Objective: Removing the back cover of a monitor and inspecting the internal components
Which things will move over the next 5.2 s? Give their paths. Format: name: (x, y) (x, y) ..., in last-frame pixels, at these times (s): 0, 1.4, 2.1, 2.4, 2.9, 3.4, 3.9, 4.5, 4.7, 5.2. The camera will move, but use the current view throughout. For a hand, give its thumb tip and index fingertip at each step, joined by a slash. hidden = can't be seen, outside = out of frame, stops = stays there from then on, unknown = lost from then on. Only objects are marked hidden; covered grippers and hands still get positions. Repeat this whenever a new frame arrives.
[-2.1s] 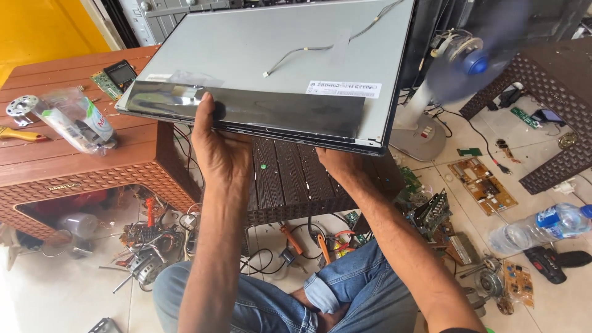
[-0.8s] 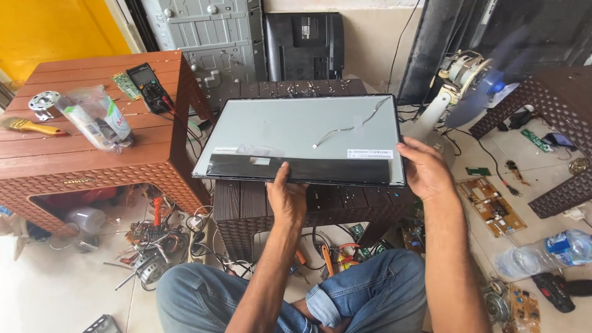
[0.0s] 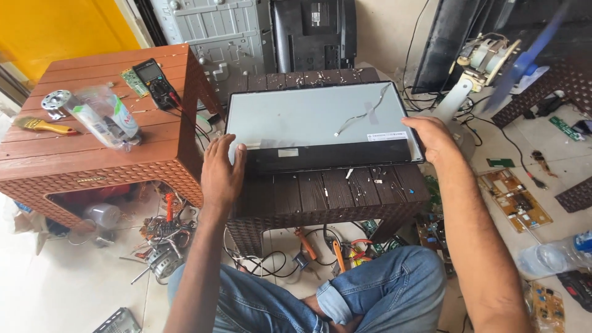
grey LCD monitor panel: (319, 125) (312, 126) (319, 132) (320, 133) (324, 117) (313, 119) (305, 125) (301, 130) (304, 129) (304, 101)
stars-and-stripes handled screwdriver: hidden hidden hidden hidden (371, 144) (378, 157) (341, 316) (329, 319) (364, 302) (364, 302)
left hand: (244, 147)/(237, 138) (247, 179)/(249, 177) (311, 194)/(311, 154) (321, 174)/(337, 143) (320, 145)/(323, 119) (321, 142)/(325, 116) (310, 157)/(313, 149) (311, 161)/(311, 155) (314, 161)/(312, 156) (313, 122)/(313, 109)
right hand: (401, 118)/(408, 116) (421, 164)/(420, 162) (444, 155)/(437, 153) (448, 151)/(448, 148) (401, 149)/(405, 141) (376, 171)/(388, 155) outside/(347, 315) (333, 322)/(333, 301) (343, 294)/(339, 282) (361, 123)/(369, 115)

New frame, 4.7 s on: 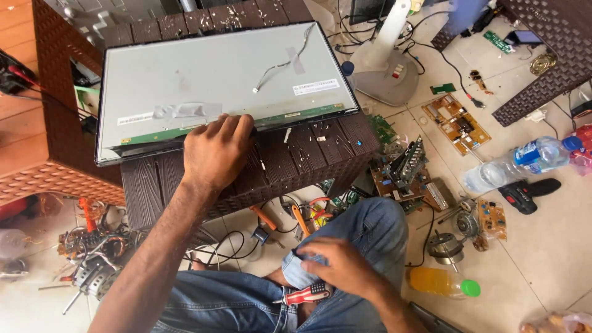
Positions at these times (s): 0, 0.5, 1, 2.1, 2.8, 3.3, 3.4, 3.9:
grey LCD monitor panel: (222, 89) (213, 51) (209, 51) (211, 94) (204, 98) (201, 93) stops
small metal bracket: hidden hidden hidden hidden (302, 17) (296, 21) (298, 19) (313, 10)
left hand: (246, 127)/(240, 122) (232, 78)/(226, 60) (232, 86)/(224, 66) (223, 148)/(225, 132) (232, 155)/(227, 138) (230, 152)/(226, 142) (230, 154)/(225, 143) (224, 154)/(223, 143)
right hand: (306, 263)/(301, 251) (295, 71)/(304, 60) (294, 100)/(280, 90) (302, 29)/(298, 19) (289, 13)/outside (298, 15)/(307, 20) (300, 13)/(309, 20) outside/(326, 5)

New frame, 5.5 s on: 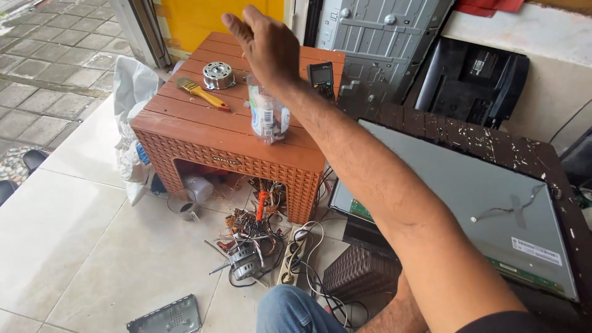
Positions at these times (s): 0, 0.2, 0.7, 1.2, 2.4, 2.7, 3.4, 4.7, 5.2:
grey LCD monitor panel: hidden (459, 204) (431, 195) (425, 197) (416, 202) (416, 200) (420, 202) (411, 209) (411, 209)
right hand: (227, 29)/(250, 43) (247, 50)/(265, 65) (504, 217)/(508, 205) (538, 285)/(545, 267) (529, 258)/(529, 275) (535, 260)/(538, 281) (549, 313)/(541, 302) outside outside

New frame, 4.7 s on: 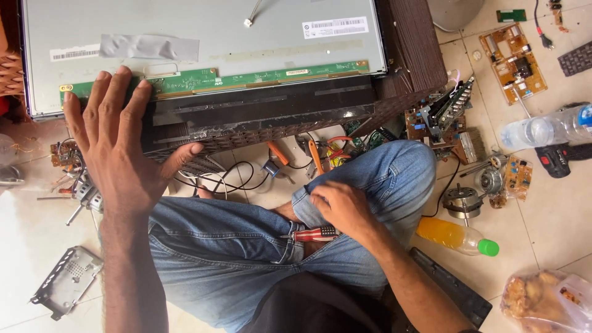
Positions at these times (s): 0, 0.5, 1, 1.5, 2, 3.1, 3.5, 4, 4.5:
small red-handled screwdriver: hidden hidden (335, 152) (480, 188) (393, 168) hidden hidden outside (397, 9)
orange-handled paintbrush: (315, 158) (315, 158) (315, 158) (315, 158) (315, 158) (306, 167) (394, 162) (373, 20) (383, 21)
left hand: (213, 150)/(152, 81) (211, 151)/(146, 86) (207, 151)/(143, 87) (213, 145)/(151, 79) (150, 131)/(157, 135) (209, 150)/(145, 84) (205, 159)/(140, 90) (207, 154)/(141, 89) (216, 149)/(153, 88)
right hand: (314, 199)/(315, 197) (333, 162)/(333, 156) (343, 156)/(339, 152) (473, 200)/(490, 177) (379, 182)/(382, 180) (303, 188)/(311, 172) (384, 170)/(389, 169) (374, 14)/outside (424, 95)/(426, 88)

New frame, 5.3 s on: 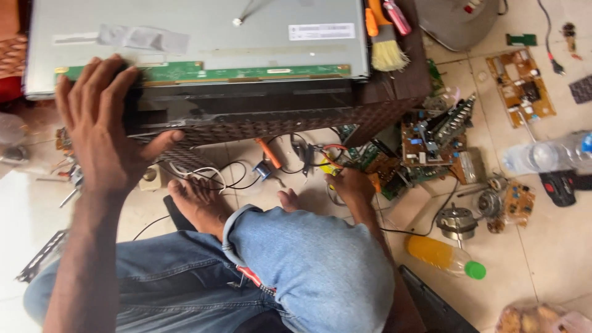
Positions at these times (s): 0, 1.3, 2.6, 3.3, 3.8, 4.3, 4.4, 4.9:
long black-and-yellow screwdriver: hidden (393, 202) (421, 17) (404, 8) outside stops
small orange screwdriver: (371, 22) (371, 22) (371, 22) (371, 22) (373, 25) (356, 27) (339, 33) (302, 48)
left hand: (193, 139)/(134, 68) (195, 143)/(139, 74) (202, 144)/(147, 79) (200, 145)/(148, 80) (199, 142)/(143, 78) stops
right hand: (326, 178)/(341, 185) (384, 200)/(388, 198) (426, 66)/(442, 30) (404, 41)/(416, 13) (383, 38)/(371, 21) (375, 12)/(380, 0) (357, 18)/(363, 6) (308, 40)/(309, 28)

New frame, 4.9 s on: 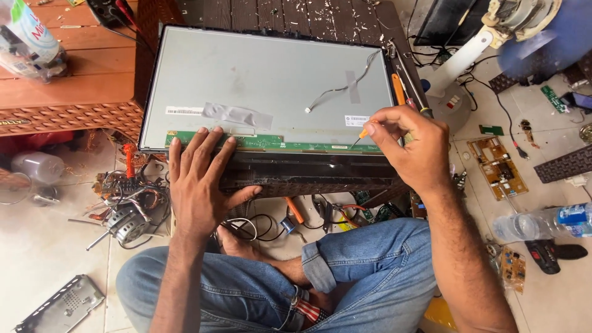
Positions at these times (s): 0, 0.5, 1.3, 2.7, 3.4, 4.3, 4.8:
small orange screwdriver: (364, 133) (399, 121) (428, 132) (421, 133) (424, 139) (423, 139) (415, 139)
left hand: (266, 188)/(234, 137) (310, 213)/(300, 159) (362, 193)/(367, 159) (356, 188)/(362, 158) stops
right hand: (371, 129)/(374, 122) (389, 130)/(391, 124) (422, 132)/(424, 133) (425, 124)/(422, 120) (427, 131)/(435, 124) (424, 131)/(429, 123) (419, 127)/(418, 115)

